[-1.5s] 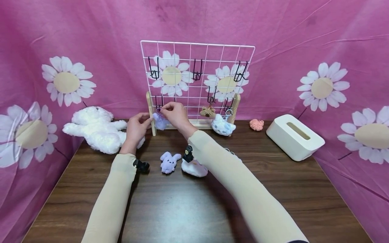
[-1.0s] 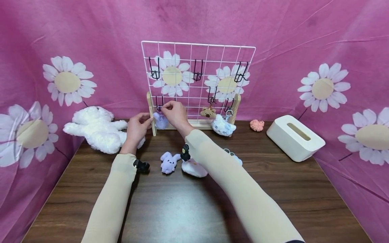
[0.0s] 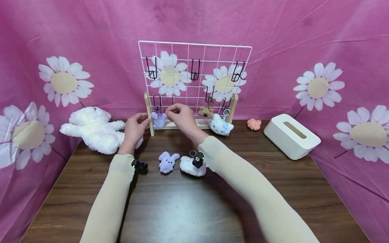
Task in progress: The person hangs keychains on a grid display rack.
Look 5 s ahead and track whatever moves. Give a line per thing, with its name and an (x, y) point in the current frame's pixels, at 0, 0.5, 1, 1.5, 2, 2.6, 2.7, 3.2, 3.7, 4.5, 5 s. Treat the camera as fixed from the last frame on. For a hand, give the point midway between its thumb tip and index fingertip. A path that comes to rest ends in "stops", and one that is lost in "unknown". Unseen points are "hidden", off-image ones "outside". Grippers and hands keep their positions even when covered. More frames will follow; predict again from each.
white plush cat keychain: (230, 157) (230, 157) (230, 157) (230, 157) (230, 157) (231, 161) (230, 162) (231, 161) (234, 162) (240, 160) (246, 146)
right hand: (169, 112) (187, 120) (218, 129) (229, 140) (231, 151) (230, 151) (230, 151) (232, 151) (233, 149) (238, 141) (241, 133)

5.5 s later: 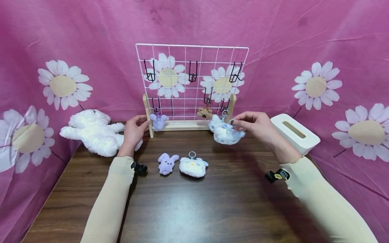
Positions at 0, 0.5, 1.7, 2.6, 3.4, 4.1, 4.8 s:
white plush cat keychain: (228, 135) (230, 124) (238, 102) (233, 101) stops
right hand: (238, 122) (242, 106) (250, 79) (244, 75) (242, 74) (249, 82) (231, 106)

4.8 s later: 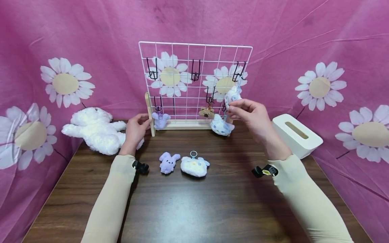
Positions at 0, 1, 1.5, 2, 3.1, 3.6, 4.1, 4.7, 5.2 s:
white plush cat keychain: (194, 167) (194, 167) (194, 167) (194, 167) (194, 168) (194, 167) (195, 167) (193, 167) (195, 158)
right hand: (233, 106) (201, 141) (198, 150) (196, 154) (197, 154) (199, 154) (199, 149) (197, 147) (197, 146)

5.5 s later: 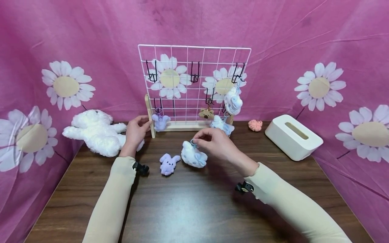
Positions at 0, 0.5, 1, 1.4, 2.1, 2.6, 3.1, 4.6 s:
white plush cat keychain: (194, 155) (194, 144) (192, 126) (195, 111) (197, 100) (197, 100) (195, 99) (195, 98)
right hand: (197, 142) (197, 130) (197, 108) (199, 91) (203, 77) stops

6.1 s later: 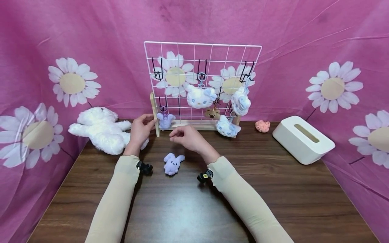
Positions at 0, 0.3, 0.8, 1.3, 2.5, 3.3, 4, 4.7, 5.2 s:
purple plush bunny keychain: (173, 165) (173, 165) (173, 165) (172, 166) (172, 162) (171, 144) (164, 125) (163, 104) (157, 100)
right hand: (173, 138) (173, 148) (177, 153) (179, 155) (174, 146) (171, 128) (165, 108) (163, 80) (158, 76)

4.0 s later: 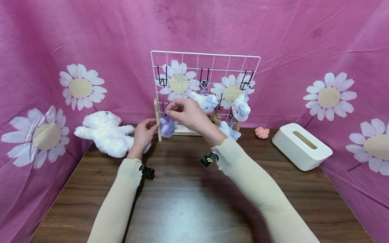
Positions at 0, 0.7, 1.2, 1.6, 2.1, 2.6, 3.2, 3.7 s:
purple plush bunny keychain: (168, 128) (167, 108) (161, 104) (162, 102) (164, 99) stops
right hand: (169, 112) (168, 86) (163, 82) (164, 83) (169, 79) (167, 80) (169, 80) (177, 94)

